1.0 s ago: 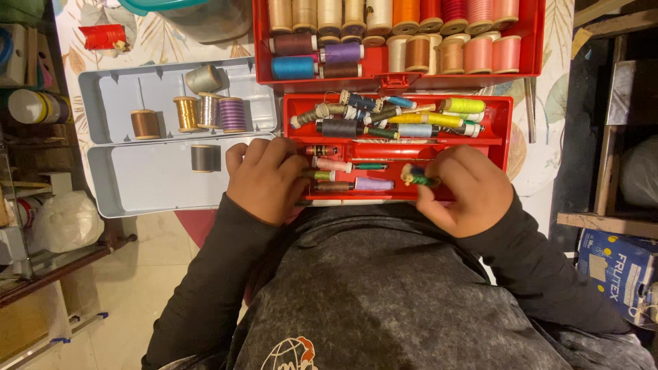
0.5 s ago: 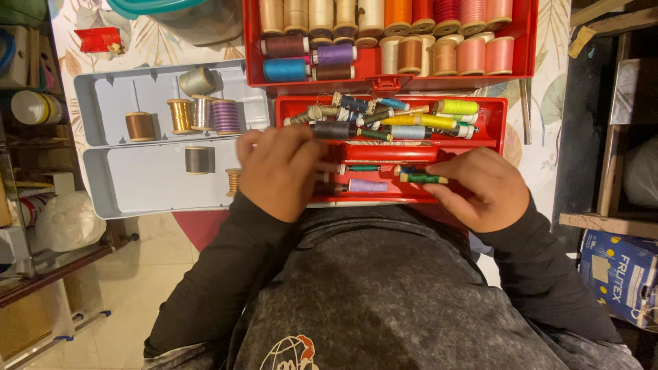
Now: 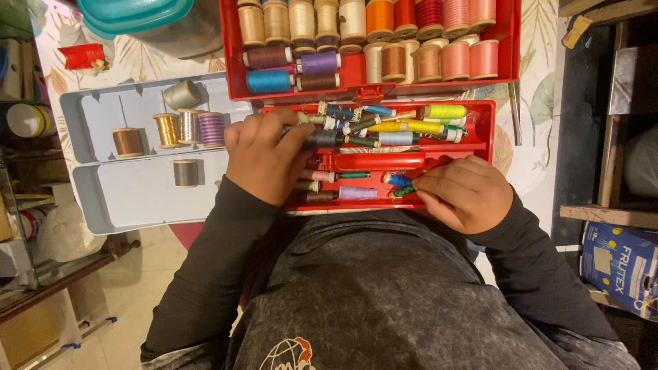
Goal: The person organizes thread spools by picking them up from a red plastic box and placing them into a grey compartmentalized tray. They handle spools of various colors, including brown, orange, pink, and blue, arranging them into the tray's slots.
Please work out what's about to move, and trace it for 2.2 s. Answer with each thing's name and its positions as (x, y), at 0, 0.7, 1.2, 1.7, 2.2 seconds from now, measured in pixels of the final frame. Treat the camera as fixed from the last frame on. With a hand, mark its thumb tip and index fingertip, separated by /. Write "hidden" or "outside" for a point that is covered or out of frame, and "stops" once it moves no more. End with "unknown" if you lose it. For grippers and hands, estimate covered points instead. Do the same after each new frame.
dark grey thread spool: (321, 139) (291, 158) (324, 184) (389, 169) (467, 136)
left hand: (304, 149)/(307, 128) (284, 170)/(279, 148) (335, 191)/(332, 128) (335, 169)/(335, 167) (282, 191)/(306, 158)
right hand: (416, 191)/(413, 184) (395, 184)/(382, 177) (357, 189)/(346, 163) (415, 182)/(417, 160) (495, 155)/(509, 140)

